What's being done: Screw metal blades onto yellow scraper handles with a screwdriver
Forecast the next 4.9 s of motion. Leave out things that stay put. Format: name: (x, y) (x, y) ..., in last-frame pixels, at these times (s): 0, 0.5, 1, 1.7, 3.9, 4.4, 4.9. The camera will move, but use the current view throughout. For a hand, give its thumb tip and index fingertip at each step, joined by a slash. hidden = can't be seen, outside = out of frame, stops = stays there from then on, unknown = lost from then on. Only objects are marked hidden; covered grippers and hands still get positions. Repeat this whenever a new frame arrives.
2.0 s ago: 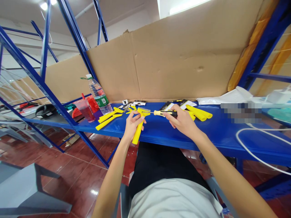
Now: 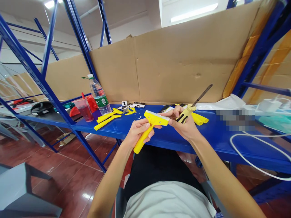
yellow and black screwdriver: (190, 110) (186, 107) (154, 119) (153, 120) (168, 117) (169, 115) (166, 115)
yellow scraper with blade: (146, 131) (147, 128) (142, 123) (142, 118) (158, 118) (161, 116) (159, 116)
left hand: (151, 124)/(156, 123) (150, 120)/(152, 117) (137, 112)/(138, 109) (139, 111)/(144, 110) unknown
right hand: (167, 121)/(177, 117) (166, 115)/(176, 116) (147, 129)/(150, 129) (143, 130)/(147, 127) (155, 118)/(162, 125) (159, 114)/(164, 123) (155, 117)/(159, 122)

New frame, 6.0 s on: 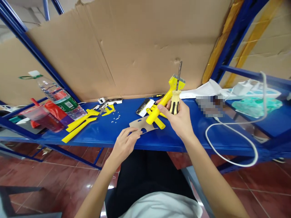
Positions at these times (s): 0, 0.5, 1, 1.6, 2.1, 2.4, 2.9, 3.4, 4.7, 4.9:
yellow and black screwdriver: (176, 97) (153, 110) (151, 110) (146, 116) (149, 117) (147, 118) (158, 113) (166, 109) (142, 118) (140, 120)
yellow scraper with blade: (164, 101) (147, 117) (144, 127) (136, 127) (126, 125) (125, 128) (127, 130) (129, 130) (120, 142) (121, 147)
black and white cardboard sleeve: (143, 125) (145, 132) (145, 133) (135, 133) (125, 125) (125, 125) (129, 116) (132, 111) (118, 121) (122, 124)
left hand: (137, 137)/(143, 135) (135, 139)/(142, 136) (131, 138)/(135, 135) (136, 135)/(133, 124) (126, 131)/(125, 127) (125, 131)/(125, 128) (125, 131)/(129, 128) (131, 134)/(128, 125) (115, 129)/(130, 129) (116, 132)/(127, 149)
right hand: (158, 105)/(168, 109) (143, 115)/(153, 117) (141, 118)/(149, 119) (136, 126)/(139, 121) (134, 130)/(134, 118) (136, 125)/(140, 125) (138, 119)/(148, 119) (143, 114)/(157, 118) (129, 131)/(140, 130) (126, 136)/(136, 132)

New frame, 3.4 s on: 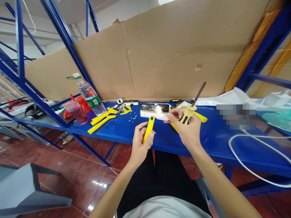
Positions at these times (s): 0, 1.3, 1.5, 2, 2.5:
yellow and black screwdriver: (190, 111) (165, 117) (163, 119) (163, 119) (190, 108)
yellow scraper with blade: (149, 128) (142, 137) (142, 142) (148, 154) (163, 135)
black and white cardboard sleeve: (155, 111) (140, 119) (143, 122) (141, 130) (162, 113)
left hand: (152, 132)/(148, 124) (138, 125)/(151, 127) (137, 128)/(147, 144) (148, 135)/(157, 163) (144, 153)/(151, 158)
right hand: (167, 114)/(179, 120) (153, 128)/(161, 129) (150, 132)/(157, 130) (148, 132)/(160, 129) (165, 116)/(180, 117)

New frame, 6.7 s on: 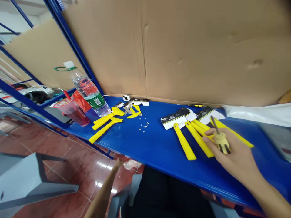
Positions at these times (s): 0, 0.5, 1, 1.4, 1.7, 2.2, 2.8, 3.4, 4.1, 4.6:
yellow and black screwdriver: (220, 139) (224, 142) (215, 154) (215, 155) (210, 151) (236, 140) (229, 141) (224, 149) (194, 161) (214, 161)
yellow scraper handle: (105, 130) (105, 130) (111, 124) (147, 140) (195, 146) (224, 133) (219, 135) (210, 146) (183, 164) (207, 199)
metal blade: (128, 109) (128, 109) (128, 109) (128, 109) (128, 109) (128, 109) (129, 111) (151, 115) (163, 145) (187, 167)
left hand: (132, 154)/(130, 153) (120, 145)/(122, 143) (114, 126)/(113, 122) (146, 136)/(142, 124) (186, 141)/(182, 131) (133, 111)/(131, 109) (123, 108)/(125, 106) (144, 119)/(139, 112) (155, 142)/(151, 138) (175, 160)/(170, 156)
right hand: (204, 138)/(208, 136) (210, 147)/(211, 148) (212, 162)/(209, 153) (206, 159)/(200, 154) (200, 159)/(188, 144) (226, 144)/(215, 132) (221, 144)/(211, 132) (213, 158)/(207, 148) (186, 172)/(191, 166) (183, 165)/(199, 160)

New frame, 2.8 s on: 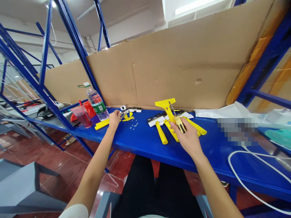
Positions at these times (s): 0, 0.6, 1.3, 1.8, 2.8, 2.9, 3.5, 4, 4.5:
yellow and black screwdriver: (178, 121) (173, 124) (159, 135) (167, 131) (185, 124) (186, 124) (183, 125) stops
yellow scraper handle: (171, 117) (165, 122) (153, 137) (163, 152) (176, 144) (177, 144) (175, 144) stops
metal blade: (124, 114) (132, 107) (139, 124) (150, 132) (165, 124) (166, 123) (163, 125) (161, 125) (161, 125)
left hand: (120, 113)/(122, 112) (130, 113)/(129, 111) (137, 127)/(136, 127) (147, 135)/(146, 135) (129, 120)/(130, 118) (130, 119)/(130, 117) (132, 114)/(133, 115) stops
right hand: (171, 121)/(172, 120) (165, 128)/(168, 127) (153, 140)/(159, 140) (150, 135)/(163, 135) (167, 125)/(179, 128) (167, 125)/(179, 128) (165, 124)/(177, 129) stops

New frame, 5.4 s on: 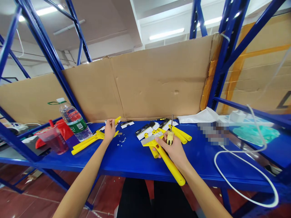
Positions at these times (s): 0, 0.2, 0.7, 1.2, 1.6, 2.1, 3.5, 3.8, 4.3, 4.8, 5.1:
yellow and black screwdriver: (170, 136) (170, 136) (170, 136) (169, 137) (161, 141) (154, 144) (153, 145) (154, 146) (154, 146) (155, 146) (157, 145)
yellow scraper handle: (166, 159) (166, 159) (167, 159) (166, 160) (158, 164) (154, 167) (156, 168) (155, 169) (154, 169) (154, 168) (154, 166)
metal blade: (151, 139) (151, 139) (151, 138) (151, 139) (146, 143) (139, 148) (137, 149) (137, 149) (139, 147) (140, 146) (141, 144)
yellow clamp plate: (116, 121) (113, 120) (112, 120) (130, 140) (143, 149) (142, 151) (143, 150) (142, 150) (141, 150) (142, 150) (144, 147)
left hand: (116, 120)/(116, 121) (112, 119)/(112, 120) (113, 118)/(111, 120) (127, 138)/(125, 138) (137, 150)/(135, 154) (138, 151)/(136, 153) (139, 154)/(140, 148) (137, 153)/(140, 147) (136, 149)/(137, 151) (135, 149)/(137, 147) (135, 149)/(137, 151)
right hand: (154, 138)/(166, 141) (153, 139)/(165, 141) (154, 136)/(165, 140) (152, 138)/(164, 140) (144, 146)/(156, 145) (141, 148)/(148, 149) (139, 151)/(145, 153) (138, 153)/(146, 152) (138, 156)/(148, 152) (139, 154)/(145, 150) (140, 151)/(147, 148)

